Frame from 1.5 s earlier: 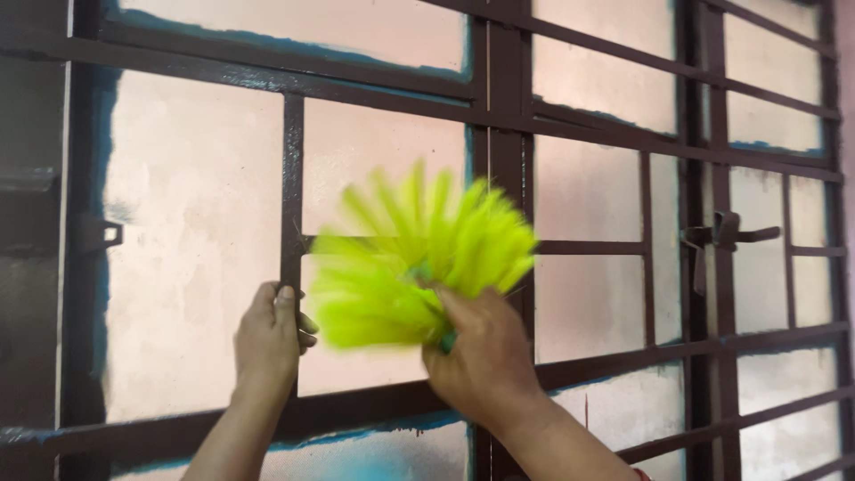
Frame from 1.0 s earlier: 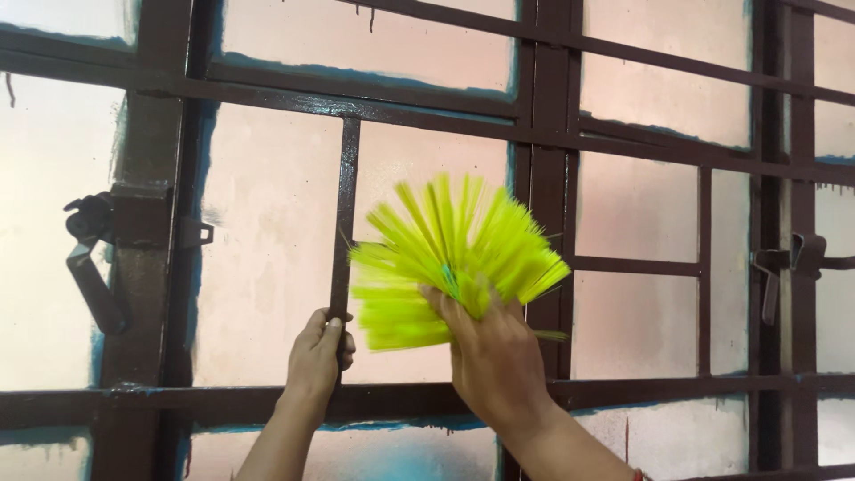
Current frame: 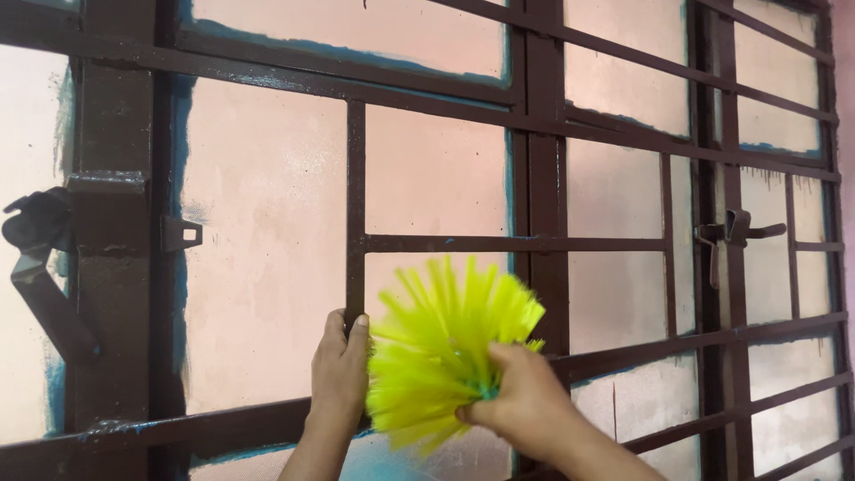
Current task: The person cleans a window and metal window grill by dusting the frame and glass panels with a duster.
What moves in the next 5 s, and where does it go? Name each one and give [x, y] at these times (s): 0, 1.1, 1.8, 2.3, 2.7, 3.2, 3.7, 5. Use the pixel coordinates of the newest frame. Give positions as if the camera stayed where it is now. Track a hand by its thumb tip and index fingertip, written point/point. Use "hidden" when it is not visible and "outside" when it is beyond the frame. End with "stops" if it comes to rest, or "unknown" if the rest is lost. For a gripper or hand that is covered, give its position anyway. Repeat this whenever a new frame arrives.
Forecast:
neon yellow-green bristle duster: [452, 351] [449, 211] [501, 99] [455, 142] [445, 171] [436, 195] [434, 153] [554, 138]
left hand: [365, 320]/[363, 326] [372, 171]/[347, 157] [381, 176]/[357, 179] [377, 183]/[360, 175] [369, 188]/[351, 178] [371, 184]/[354, 174] [365, 195]/[353, 171] [367, 174]/[346, 175]
right hand: [467, 413]/[468, 367] [464, 261]/[458, 219] [511, 165]/[519, 114] [484, 198]/[470, 166] [497, 213]/[470, 183] [481, 237]/[450, 203] [452, 208]/[425, 173] [548, 200]/[536, 166]

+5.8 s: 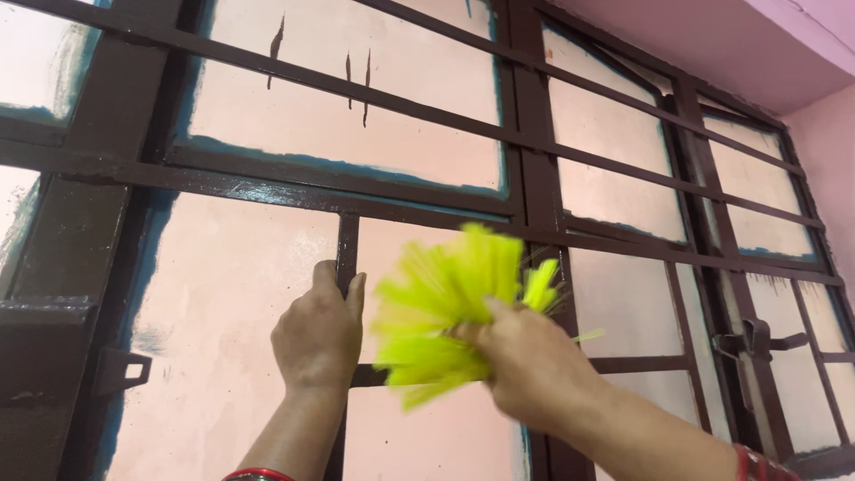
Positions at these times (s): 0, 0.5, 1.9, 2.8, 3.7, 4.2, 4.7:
neon yellow-green bristle duster: [461, 314] [459, 196] [470, 324] [520, 216] [265, 160] [315, 305] [288, 228]
left hand: [359, 280]/[333, 281] [358, 283]/[333, 283] [334, 277]/[326, 270] [351, 263]/[352, 283] [268, 195]/[288, 146] [311, 334]/[304, 294] [286, 263]/[315, 223]
right hand: [498, 371]/[454, 331] [458, 261]/[446, 201] [495, 389]/[492, 346] [481, 302]/[496, 271] [376, 384]/[423, 424] [377, 347]/[413, 390] [372, 364]/[413, 406]

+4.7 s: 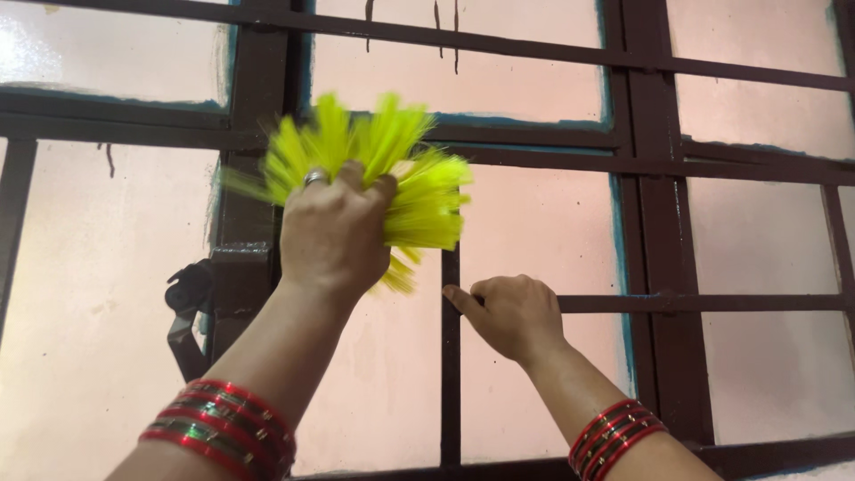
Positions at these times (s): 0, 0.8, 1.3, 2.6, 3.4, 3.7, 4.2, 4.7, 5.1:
neon yellow-green bristle duster: [367, 187] [395, 135] [379, 358] [352, 192] [367, 258] [376, 249] [370, 312] [370, 162] [393, 358]
left hand: [370, 214]/[387, 181] [392, 201]/[402, 153] [356, 346]/[373, 331] [358, 219]/[375, 197] [365, 276]/[381, 256] [373, 267]/[378, 260] [373, 337]/[386, 325] [360, 226]/[382, 199] [370, 371]/[399, 353]
right hand: [448, 292]/[487, 328] [452, 332]/[485, 327] [461, 309]/[483, 321] [463, 287]/[479, 320] [461, 289]/[473, 308] [470, 288]/[463, 289] [469, 287]/[476, 311] [459, 290]/[474, 308] [469, 284]/[474, 300]

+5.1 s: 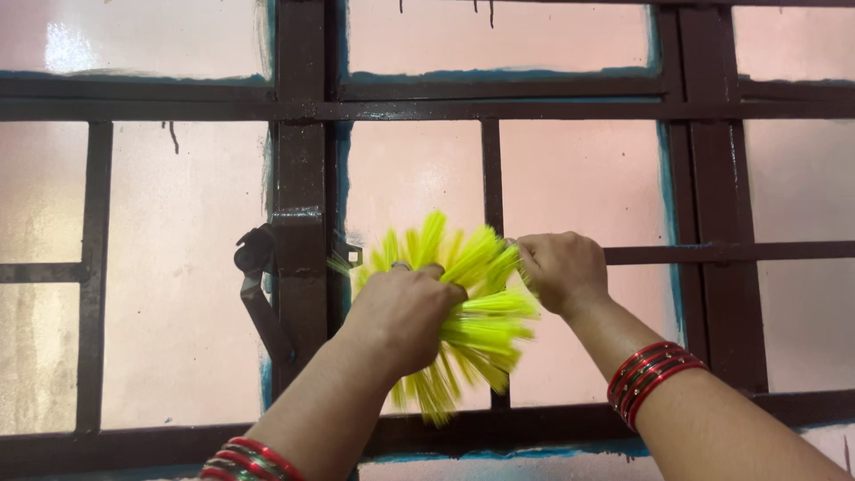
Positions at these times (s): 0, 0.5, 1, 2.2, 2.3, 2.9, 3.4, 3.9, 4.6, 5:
neon yellow-green bristle duster: [445, 310] [410, 169] [446, 343] [425, 233] [423, 313] [415, 139] [467, 310] [443, 248] [386, 179] [402, 132]
left hand: [424, 322]/[450, 306] [404, 200]/[423, 175] [425, 341]/[449, 321] [405, 265]/[428, 229] [404, 320]/[429, 280] [431, 189]/[389, 130] [451, 320]/[440, 295] [431, 297]/[425, 230] [372, 190]/[388, 157] [384, 183]/[395, 145]
right hand: [514, 242]/[518, 258] [511, 238]/[525, 269] [510, 245]/[522, 270] [517, 244]/[523, 272] [515, 246]/[522, 272] [523, 247]/[521, 262] [521, 246]/[515, 249] [530, 250]/[516, 257] [521, 247]/[524, 270] [518, 246]/[524, 271]

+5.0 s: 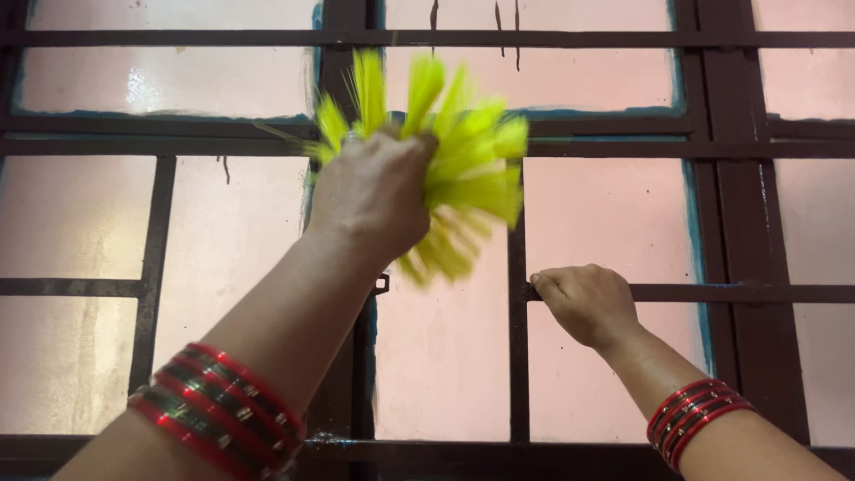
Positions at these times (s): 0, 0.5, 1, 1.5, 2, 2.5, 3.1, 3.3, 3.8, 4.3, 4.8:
neon yellow-green bristle duster: [421, 163] [408, 211] [484, 134] [503, 211] [492, 271] [438, 178] [448, 221] [429, 196] [458, 385] [477, 387] [475, 421]
left hand: [402, 212]/[415, 175] [400, 219]/[425, 196] [482, 174]/[500, 125] [488, 242]/[483, 209] [472, 286]/[480, 247] [412, 215]/[433, 163] [442, 264]/[429, 217] [413, 242]/[426, 191] [444, 411]/[451, 373] [458, 416]/[478, 366] [456, 439]/[470, 390]
right hand: [538, 276]/[544, 302] [539, 277]/[540, 299] [535, 283]/[541, 303] [547, 283]/[542, 286] [547, 290]/[548, 293] [541, 279]/[543, 298] [546, 278]/[550, 298] [542, 277]/[551, 305] [542, 280]/[546, 303] [601, 364]/[607, 387] [611, 406]/[626, 437]

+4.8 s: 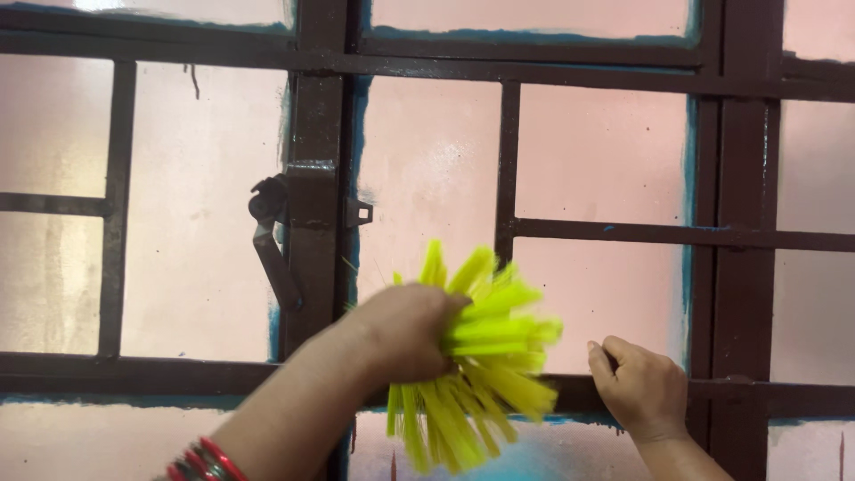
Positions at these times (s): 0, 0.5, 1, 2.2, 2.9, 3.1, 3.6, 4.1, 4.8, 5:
neon yellow-green bristle duster: [465, 354] [441, 314] [440, 228] [423, 282] [509, 349] [469, 204] [538, 325] [483, 223] [472, 158] [512, 262]
left hand: [447, 370]/[461, 325] [417, 346]/[449, 295] [412, 277]/[439, 227] [432, 328]/[407, 310] [493, 371]/[488, 334] [474, 268]/[454, 205] [523, 359]/[544, 323] [468, 268]/[480, 215] [467, 219]/[464, 150] [508, 289]/[506, 233]
right hand: [592, 342]/[602, 369] [592, 349]/[605, 368] [594, 358]/[607, 377] [600, 363]/[610, 383] [609, 362]/[610, 379] [603, 365]/[613, 387] [593, 365]/[606, 363] [604, 368]/[615, 390] [604, 369]/[618, 394] [602, 367]/[614, 387]

